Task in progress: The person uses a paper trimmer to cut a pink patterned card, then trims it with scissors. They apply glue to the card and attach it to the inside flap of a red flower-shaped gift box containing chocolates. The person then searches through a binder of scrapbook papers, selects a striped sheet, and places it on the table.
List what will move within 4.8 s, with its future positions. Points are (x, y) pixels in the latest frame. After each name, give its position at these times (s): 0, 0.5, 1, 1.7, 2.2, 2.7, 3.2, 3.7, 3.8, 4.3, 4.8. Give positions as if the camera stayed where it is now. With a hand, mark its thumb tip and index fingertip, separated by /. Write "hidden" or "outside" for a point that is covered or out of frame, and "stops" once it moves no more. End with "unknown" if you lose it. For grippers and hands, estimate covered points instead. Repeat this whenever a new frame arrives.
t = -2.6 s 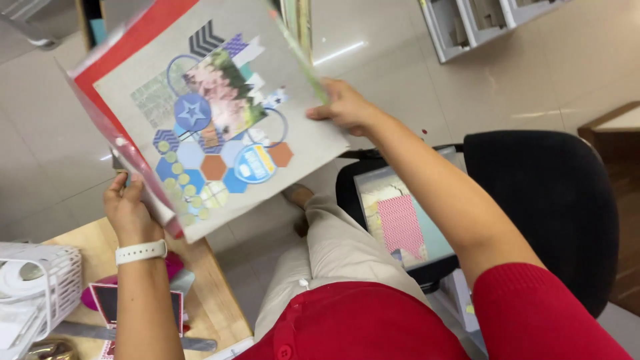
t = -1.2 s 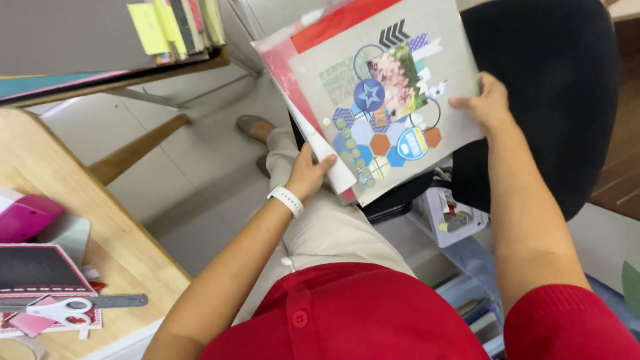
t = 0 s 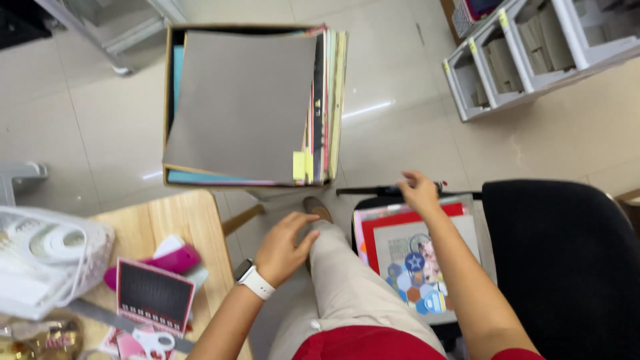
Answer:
thick stack of scrapbook papers with gray top sheet: (255, 107) (257, 97) (262, 73) (229, 73) (216, 58) (222, 72) (220, 71) (221, 71) (221, 70) (219, 67) (202, 65)
floral card with red back: hidden hidden hidden (277, 75) (277, 75) (274, 66) (251, 46) (277, 53) (279, 52) (271, 30) hidden
clear plastic envelope of paper scraps: hidden hidden hidden outside outside outside outside outside (244, 6) (237, 5) outside
left hand: (315, 232)/(319, 219) (269, 83)/(275, 39) (269, 75)/(291, 43) (238, 70)/(238, 59) (219, 28)/(224, 44) (213, 28)/(224, 47) (221, 35)/(224, 48) (218, 34)/(222, 45) (218, 33)/(222, 47) (214, 31)/(221, 47) (218, 44)/(220, 54)
right hand: (399, 180)/(405, 173) (315, 74)/(337, 70) (309, 78)/(332, 61) (293, 68)/(292, 72) (316, 69)/(304, 62) (310, 69)/(301, 63) (276, 59)/(269, 98) (286, 116)/(279, 51) (293, 110)/(286, 52) (284, 93)/(291, 53) (272, 72)/(266, 72)

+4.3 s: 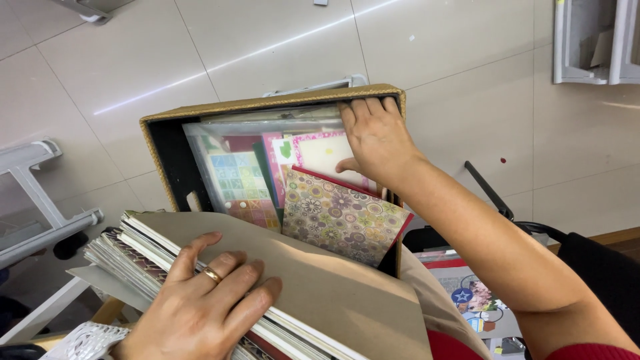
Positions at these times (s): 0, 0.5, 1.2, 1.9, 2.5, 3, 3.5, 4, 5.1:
thick stack of scrapbook papers with gray top sheet: (265, 297) (240, 292) (250, 294) (276, 276) (254, 289) (246, 305) (246, 319) (254, 333) (278, 311)
floral card with red back: (342, 217) hidden hidden hidden (382, 283) (373, 291) (381, 299) (388, 307) (333, 237)
clear plastic envelope of paper scraps: (280, 175) (230, 217) (257, 237) (271, 232) (260, 240) (227, 269) (237, 311) (265, 310) (276, 213)
woven tan box with black lining: (280, 175) (280, 175) (280, 175) (280, 175) (271, 191) (266, 203) (278, 205) (284, 201) (273, 202)
left hand: (256, 287)/(267, 287) (262, 285)/(266, 291) (277, 302)/(268, 299) (248, 299)/(291, 255) (276, 308)/(287, 285) (261, 310)/(278, 296) (271, 330)/(288, 322) (261, 343)/(283, 335) (251, 356)/(284, 312)
right hand: (335, 172)/(346, 105) (335, 244)/(326, 241) (326, 284)/(316, 250) (306, 222)/(307, 221) (325, 162)/(293, 149) (352, 208)/(318, 219) (366, 184)/(342, 177) (363, 152)/(349, 138) (314, 185)/(338, 171)

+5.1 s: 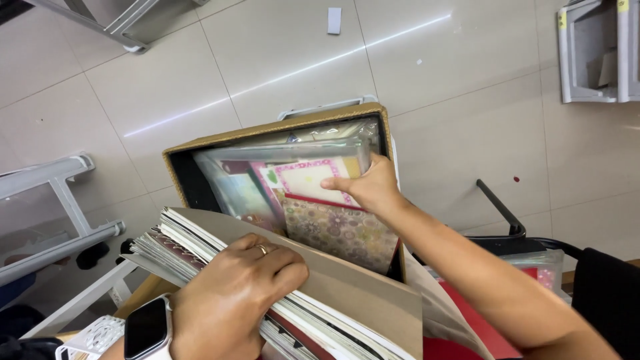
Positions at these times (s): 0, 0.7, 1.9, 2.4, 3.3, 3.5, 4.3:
thick stack of scrapbook papers with gray top sheet: (285, 295) (291, 303) (319, 255) (307, 243) outside stops
floral card with red back: (340, 233) (326, 253) hidden hidden hidden hidden hidden
clear plastic envelope of paper scraps: (285, 185) (284, 218) hidden hidden (325, 247) (330, 235) (320, 232)
left hand: (257, 329)/(290, 288) (283, 316)/(297, 303) (304, 229)/(326, 149) (275, 183)/(247, 129) (201, 309)/(189, 261) (263, 246)/(229, 235) (206, 248)/(194, 233)
right hand: (322, 183)/(345, 172) (337, 229)/(354, 240) unknown

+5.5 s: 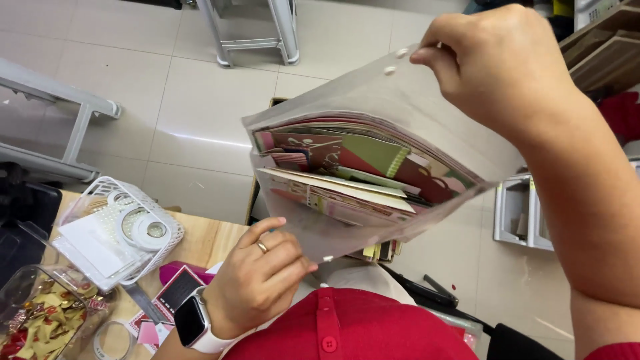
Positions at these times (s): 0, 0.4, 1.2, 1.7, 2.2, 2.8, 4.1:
clear plastic envelope of paper scraps: (365, 170) (310, 188) (331, 183) (344, 189) (349, 194) (347, 196) (369, 202)
left hand: (312, 262)/(301, 271) (293, 268)/(295, 271) (281, 288)/(294, 277) (311, 271)/(313, 261) (330, 306)/(334, 293) (345, 324)/(329, 291) (324, 209)/(329, 198)
right hand: (418, 52)/(434, 53) (356, 113)/(343, 111) (340, 163)/(369, 164) (351, 258)/(336, 249) (364, 197)/(337, 190) (373, 207)/(333, 220) (394, 263)/(354, 266)

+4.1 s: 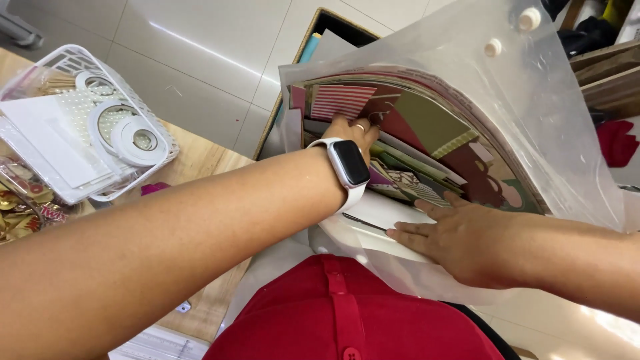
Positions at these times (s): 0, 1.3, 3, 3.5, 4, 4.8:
clear plastic envelope of paper scraps: (425, 170) (420, 179) (410, 181) (408, 185) (405, 184) (397, 193)
left hand: (363, 162)/(366, 151) (349, 194)/(370, 164) (331, 225)/(362, 208) (366, 249)/(385, 236) (375, 243)/(397, 217) (364, 269)/(366, 263)
right hand: (447, 244)/(390, 234) (450, 255)/(395, 245) (484, 214)/(434, 176) (494, 207)/(436, 178) (495, 216)/(434, 181) (483, 220)/(433, 192)

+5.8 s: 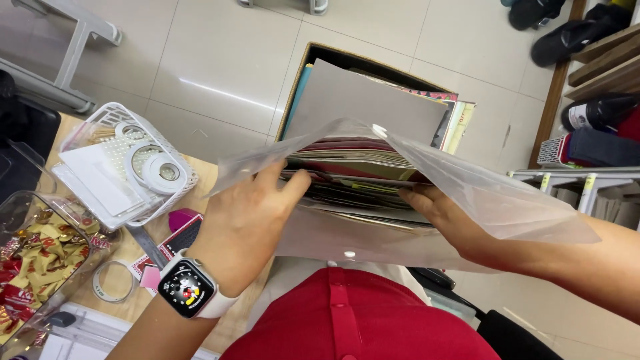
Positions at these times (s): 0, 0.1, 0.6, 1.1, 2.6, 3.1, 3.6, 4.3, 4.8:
clear plastic envelope of paper scraps: (365, 195) (366, 194) (363, 192) (368, 191) (397, 136) (397, 135) (370, 135) stops
red and white striped paper strip: hidden hidden hidden (300, 206) (186, 170) (191, 198) (243, 190) (230, 224) (193, 251)
left hand: (258, 202)/(294, 183) (260, 204)/(303, 171) (287, 190)/(295, 183) (278, 234)/(278, 240) (134, 216)/(109, 200) (143, 229)/(121, 216) (204, 153)/(169, 132) (209, 289)/(203, 293) (158, 320)/(158, 321)
right hand: (452, 210)/(412, 198) (453, 209)/(411, 197) (451, 213)/(401, 201) (433, 214)/(390, 206) (467, 89)/(483, 82) (450, 95)/(453, 80) (264, 233)/(254, 223) (235, 193)/(251, 203) (225, 180)/(233, 187)

